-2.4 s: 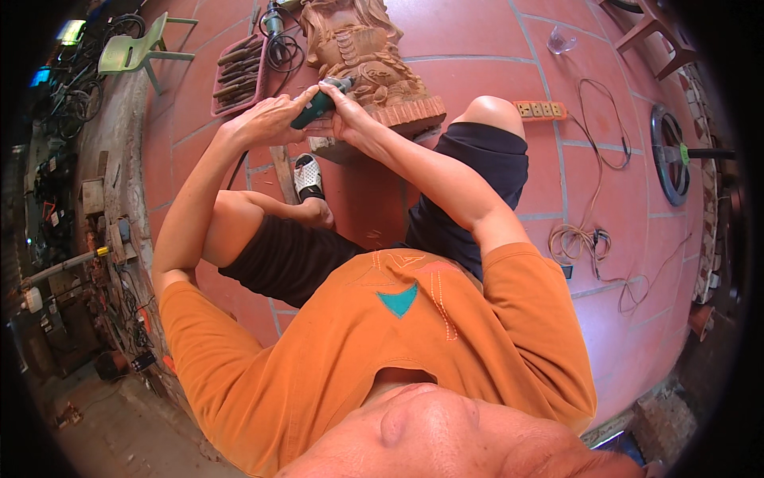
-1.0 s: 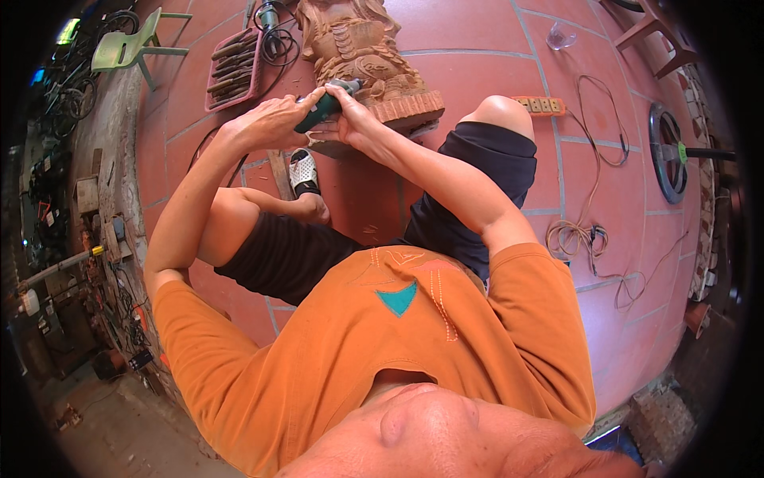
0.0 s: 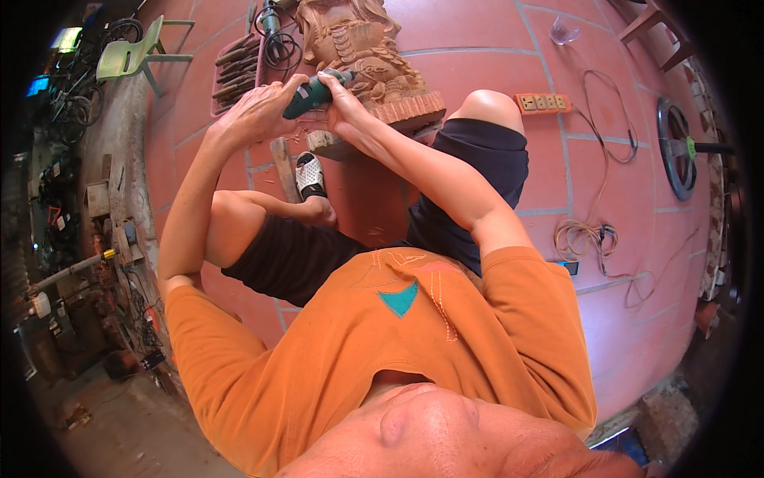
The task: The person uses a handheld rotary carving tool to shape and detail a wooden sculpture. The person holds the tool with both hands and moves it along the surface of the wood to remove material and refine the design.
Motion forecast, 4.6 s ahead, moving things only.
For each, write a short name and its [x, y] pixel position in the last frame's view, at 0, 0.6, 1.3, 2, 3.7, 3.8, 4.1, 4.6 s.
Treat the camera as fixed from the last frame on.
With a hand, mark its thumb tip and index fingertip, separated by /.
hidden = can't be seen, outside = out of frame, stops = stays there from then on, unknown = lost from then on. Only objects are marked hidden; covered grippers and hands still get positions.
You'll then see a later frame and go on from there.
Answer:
green rotary carving tool: [312, 96] [312, 82] [317, 82] [318, 86] [331, 99] stops
left hand: [290, 121]/[307, 80] [289, 101]/[311, 64] [294, 102]/[315, 66] [294, 109]/[319, 70] [311, 123]/[335, 82] stops
right hand: [322, 72]/[307, 88] [326, 60]/[308, 73] [329, 60]/[309, 73] [332, 63]/[307, 79] [346, 75]/[321, 91] stops

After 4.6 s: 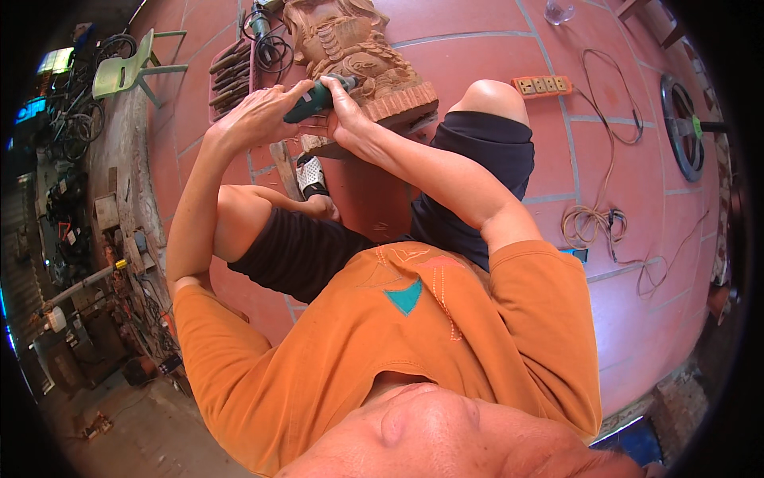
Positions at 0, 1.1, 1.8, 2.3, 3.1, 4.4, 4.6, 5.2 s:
green rotary carving tool: [314, 100] [306, 107] [301, 108] [292, 118] [289, 118] [299, 121] [296, 123] [299, 128]
left hand: [294, 126]/[314, 83] [284, 130]/[306, 89] [276, 133]/[301, 91] [268, 143]/[290, 101] [267, 144]/[287, 100] [276, 145]/[297, 101] [275, 148]/[293, 106] [275, 151]/[295, 112]
right hand: [326, 75]/[305, 94] [322, 80]/[300, 101] [316, 84]/[295, 105] [306, 92]/[285, 114] [303, 92]/[288, 113] [309, 95]/[291, 117] [307, 96]/[288, 120] [311, 102]/[291, 126]

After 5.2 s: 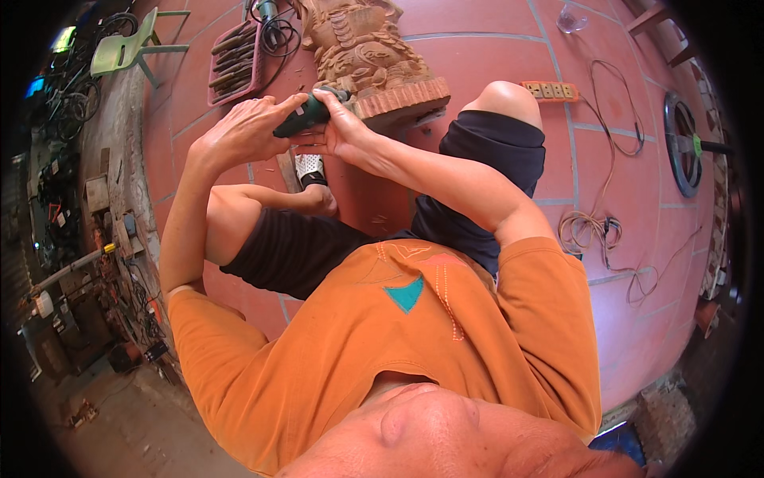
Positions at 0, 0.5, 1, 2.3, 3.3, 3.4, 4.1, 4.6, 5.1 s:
green rotary carving tool: [306, 115] [308, 107] [303, 108] [303, 116] [309, 87] [311, 87] [307, 90] [302, 93] [297, 96]
left hand: [280, 137]/[304, 97] [277, 133]/[308, 88] [274, 135]/[302, 89] [277, 145]/[302, 94] [282, 110]/[314, 64] [284, 110]/[313, 64] [279, 113]/[310, 67] [274, 119]/[303, 71] [268, 120]/[297, 73]
right hand: [319, 89]/[297, 113] [325, 82]/[305, 102] [320, 83]/[297, 105] [314, 90]/[290, 116] [323, 63]/[300, 83] [325, 61]/[300, 83] [321, 64]/[297, 88] [315, 67]/[291, 92] [310, 70]/[283, 96]

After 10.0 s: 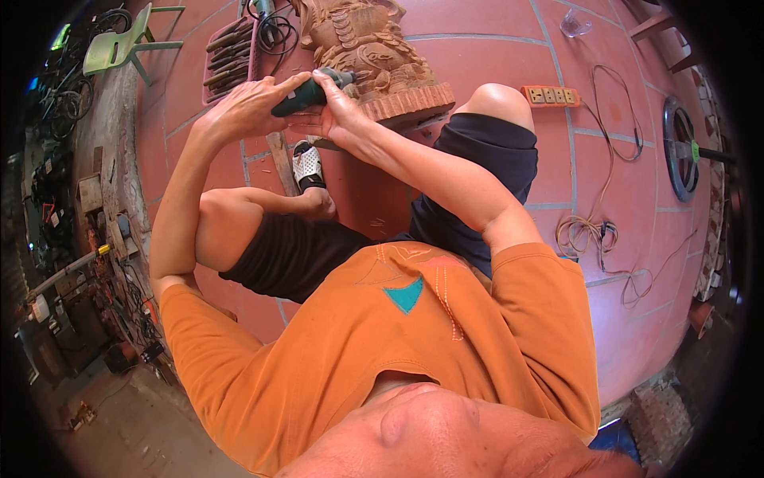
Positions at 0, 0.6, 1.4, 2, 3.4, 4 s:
green rotary carving tool: [304, 94] [297, 101] [303, 96] [294, 100] [327, 94] [325, 100]
left hand: [279, 121]/[307, 72] [271, 128]/[298, 78] [277, 123]/[305, 74] [268, 127]/[294, 79] [299, 117]/[328, 69] [298, 125]/[330, 74]
right hand: [318, 70]/[297, 91] [310, 74]/[287, 98] [317, 70]/[295, 92] [305, 76]/[282, 98] [342, 67]/[317, 88] [340, 73]/[316, 93]

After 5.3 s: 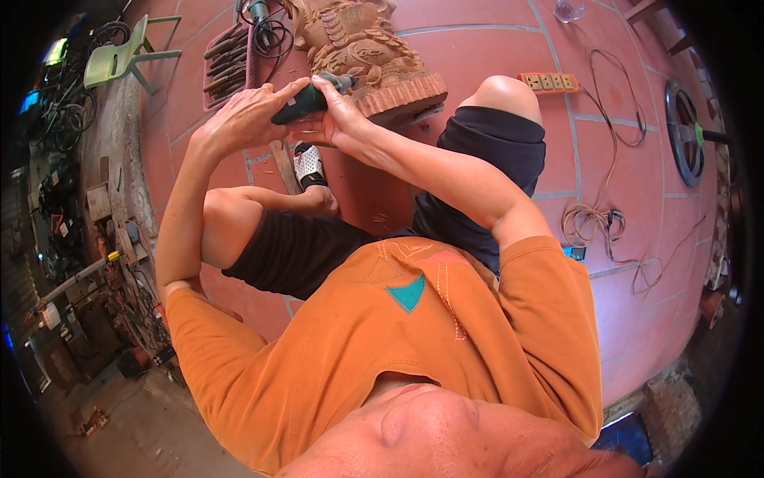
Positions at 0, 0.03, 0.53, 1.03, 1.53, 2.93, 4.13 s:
green rotary carving tool: [306, 102] [305, 102] [308, 98] [308, 102] [307, 102] [314, 94] [329, 84]
left hand: [280, 128]/[307, 77] [280, 127]/[307, 77] [281, 124]/[310, 74] [282, 127]/[309, 77] [279, 128]/[307, 78] [288, 119]/[318, 70] [305, 108]/[335, 61]
right hand: [316, 76]/[296, 99] [316, 75]/[296, 98] [319, 71]/[299, 94] [319, 76]/[299, 98] [318, 75]/[298, 98] [329, 68]/[307, 87] [347, 58]/[321, 79]

